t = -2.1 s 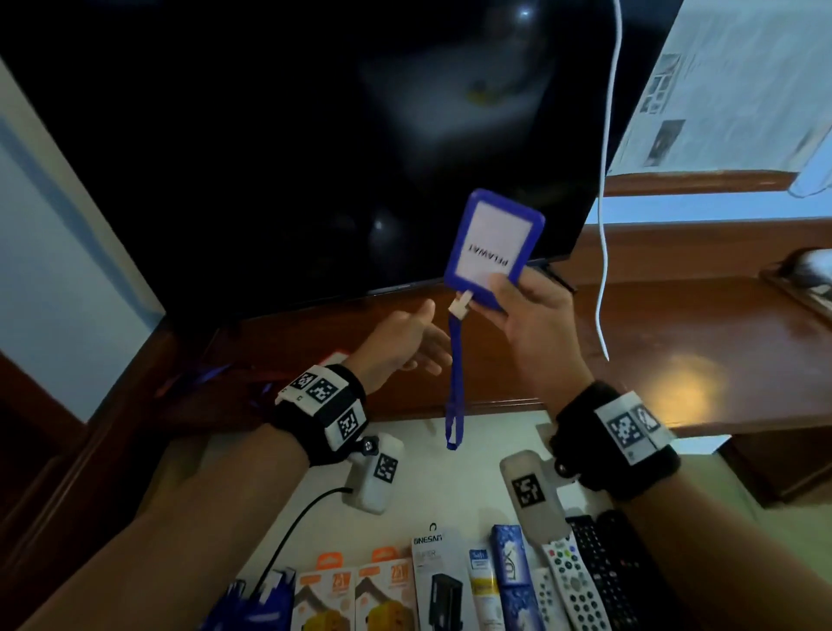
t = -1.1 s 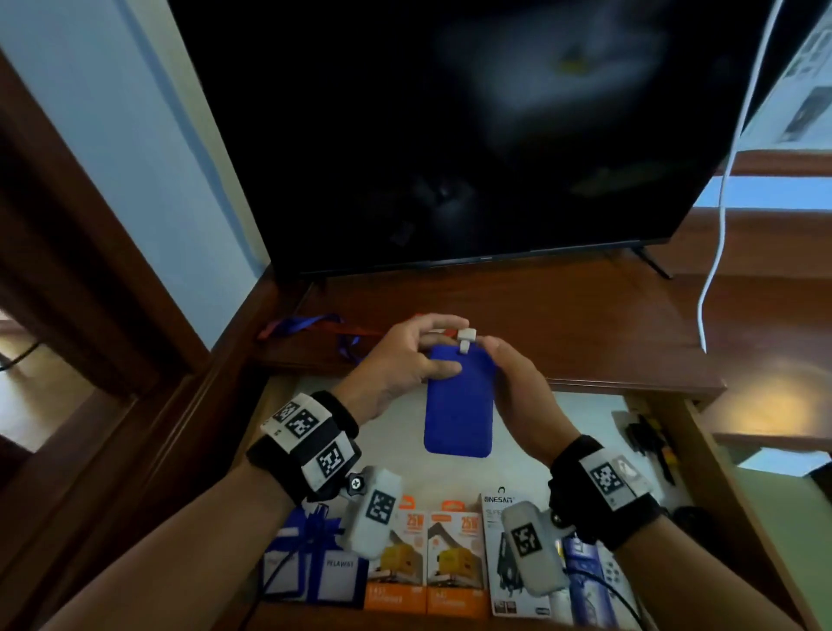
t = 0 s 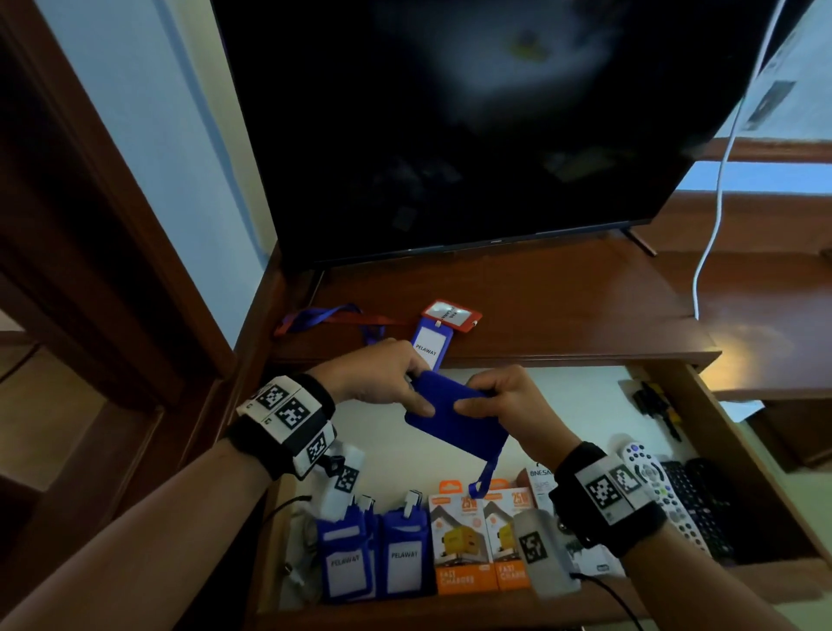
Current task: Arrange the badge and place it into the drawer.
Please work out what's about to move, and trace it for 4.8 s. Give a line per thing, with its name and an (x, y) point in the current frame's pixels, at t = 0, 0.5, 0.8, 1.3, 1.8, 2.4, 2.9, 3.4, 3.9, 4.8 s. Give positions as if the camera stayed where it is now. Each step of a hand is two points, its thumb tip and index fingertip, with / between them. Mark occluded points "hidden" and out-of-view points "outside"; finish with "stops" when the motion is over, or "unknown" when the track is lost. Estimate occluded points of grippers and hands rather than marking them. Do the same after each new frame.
blue badge holder with lanyard: (456, 414) (415, 345) (418, 380) (499, 436) (508, 358) (480, 490) (479, 420) (430, 396) (397, 540) (414, 534)
blue badge holder with lanyard: (429, 345) (429, 345) (429, 345) (429, 345) (429, 345) (429, 345) (429, 345) (429, 345) (429, 345) (450, 350)
left hand: (432, 408)/(439, 396) (393, 352)/(395, 344) (415, 379)/(410, 376) (464, 416)/(469, 410) (466, 361)/(474, 351) (456, 458)/(454, 453) (441, 411)/(454, 394) (396, 397)/(406, 384) (387, 501)/(378, 505) (399, 510)/(412, 509)
right hand: (454, 401)/(464, 415) (437, 384)/(432, 405) (426, 382)/(425, 398) (488, 386)/(502, 410) (500, 392)/(508, 425) (473, 417)/(487, 434) (469, 408)/(474, 416) (446, 409)/(441, 417) (430, 378)/(431, 386) (460, 352)/(451, 347)

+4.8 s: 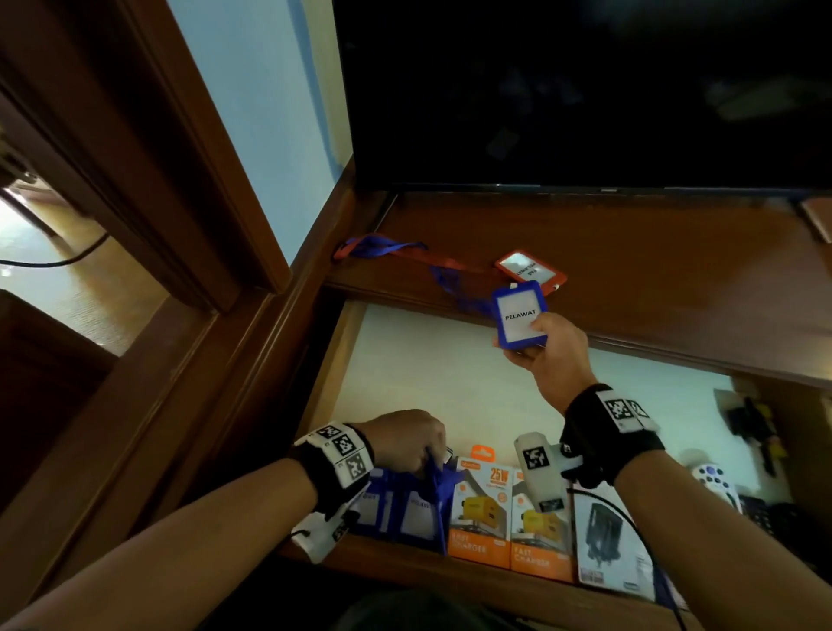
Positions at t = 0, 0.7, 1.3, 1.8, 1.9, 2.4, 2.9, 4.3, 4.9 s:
blue badge holder with lanyard: (520, 316) (549, 357) (540, 354) (722, 377) (719, 383) (604, 399) (615, 459) (572, 383) (577, 424)
left hand: (426, 468)/(439, 469) (420, 450)/(443, 464) (508, 362)/(516, 287) (462, 312)/(465, 308) (466, 316)/(466, 298) (603, 366)/(603, 368) (622, 425)/(634, 401) (553, 379)/(542, 365) (547, 404)/(559, 386)
right hand: (532, 322)/(522, 313) (566, 361)/(554, 351) (567, 350)/(567, 345) (749, 393)/(749, 383) (745, 402)/(749, 392) (623, 425)/(635, 424) (670, 394)/(595, 410) (599, 418)/(589, 428) (591, 416)/(597, 429)

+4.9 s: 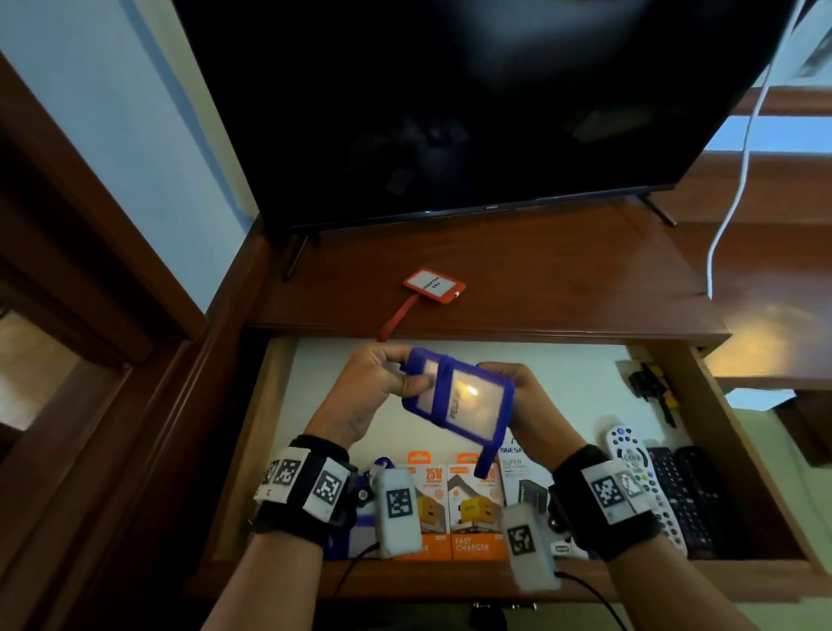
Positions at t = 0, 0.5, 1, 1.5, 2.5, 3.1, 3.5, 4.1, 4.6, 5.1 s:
blue badge holder with lanyard: (458, 397) (428, 370) (432, 410) (395, 375) (306, 497) (322, 506) (321, 507) hidden hidden hidden
red badge holder with lanyard: (434, 285) (434, 285) (434, 285) (434, 285) (432, 283) (424, 331) (432, 349) (437, 389) (459, 385) (454, 407)
left hand: (428, 384)/(432, 366) (409, 362)/(410, 359) (405, 393)/(409, 380) (374, 373)/(381, 360) (300, 466)/(298, 466) (322, 498)/(328, 473) (331, 506)/(326, 462) (449, 400)/(449, 345) (462, 372)/(464, 347) (442, 359)/(455, 352)
right hand: (470, 388)/(470, 396) (425, 404)/(428, 424) (428, 377)/(432, 391) (384, 402)/(393, 399) (433, 286)/(462, 299) (436, 336)/(430, 329) (443, 353)/(438, 345) (435, 383)/(440, 374) (498, 339)/(480, 353) (467, 396)/(453, 397)

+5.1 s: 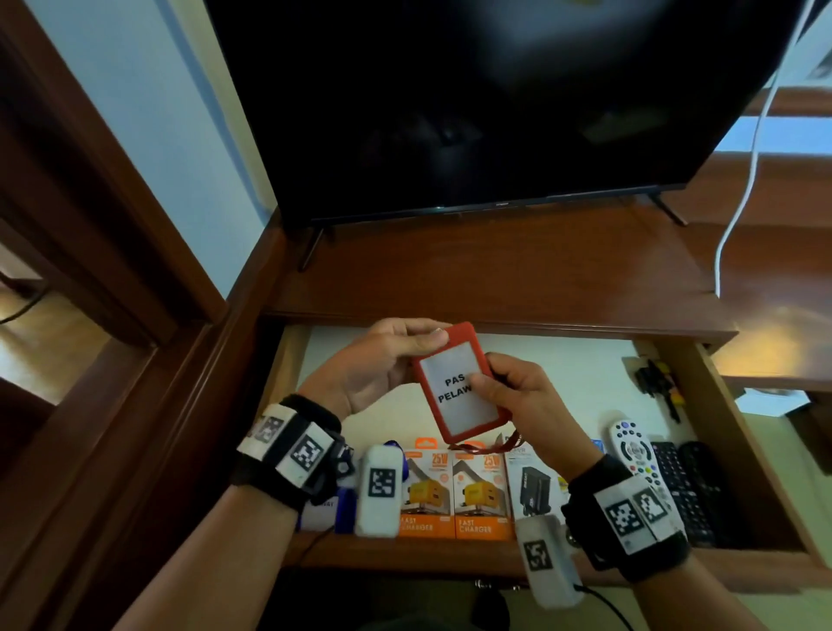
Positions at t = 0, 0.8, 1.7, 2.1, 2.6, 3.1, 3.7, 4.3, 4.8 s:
red badge holder with lanyard: (459, 383) (434, 407) (433, 301) (453, 396) (448, 350) (400, 382) (412, 402) (418, 370) (416, 385)
left hand: (449, 337)/(461, 333) (416, 384)/(412, 362) (410, 308)/(410, 299) (438, 376)/(438, 377) (413, 348)/(427, 333) (394, 374)/(392, 366) (386, 386)/(394, 376) (384, 356)/(395, 345) (387, 370)/(394, 362)
right hand: (472, 374)/(459, 376) (440, 385)/(446, 406) (448, 363)/(444, 382) (448, 360)/(458, 371) (450, 364)/(449, 382) (399, 399)/(403, 420) (393, 359)/(402, 383) (411, 355)/(407, 353) (425, 363)/(400, 370)

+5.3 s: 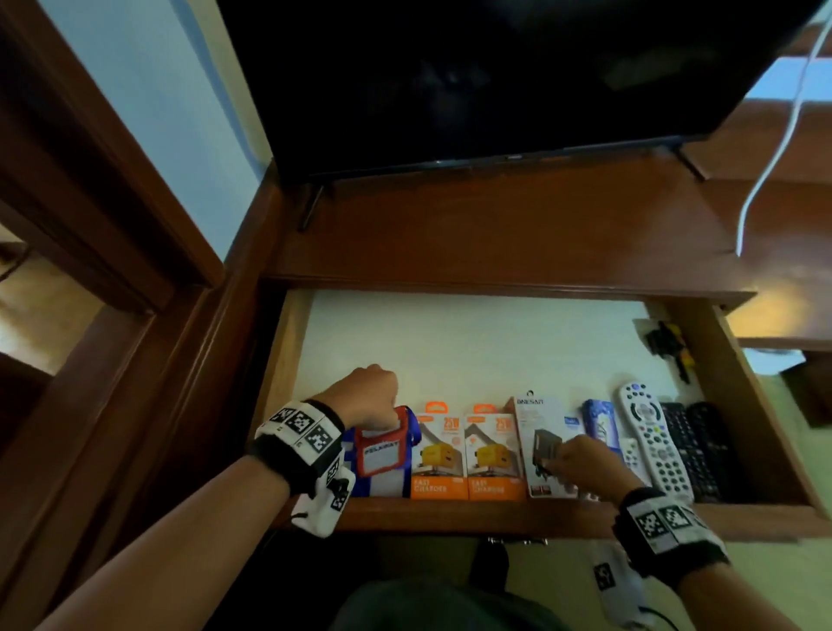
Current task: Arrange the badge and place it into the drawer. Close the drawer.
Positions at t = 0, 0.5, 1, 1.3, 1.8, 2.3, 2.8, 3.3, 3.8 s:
red badge holder with lanyard: (381, 446) (381, 466) (389, 464) (386, 449) (386, 449) (386, 449) (386, 449) hidden hidden
wooden drawer with white bottom: (507, 397) (507, 397) (507, 397) (507, 397) (532, 395) (530, 385) (514, 327) (512, 301) (513, 302)
left hand: (385, 413)/(379, 419) (386, 431)/(383, 429) (400, 436)/(400, 402) (499, 519)/(493, 488) (504, 545)/(493, 510) (500, 522)/(491, 489) (489, 387)/(487, 372) (483, 312)/(494, 242) (488, 306)/(495, 246)
right hand: (545, 460)/(561, 477) (567, 472)/(580, 494) (560, 468)/(584, 494) (567, 508)/(582, 504) (634, 543)/(618, 512) (627, 518)/(603, 488) (596, 390)/(581, 376) (559, 316)/(562, 242) (557, 308)/(562, 241)

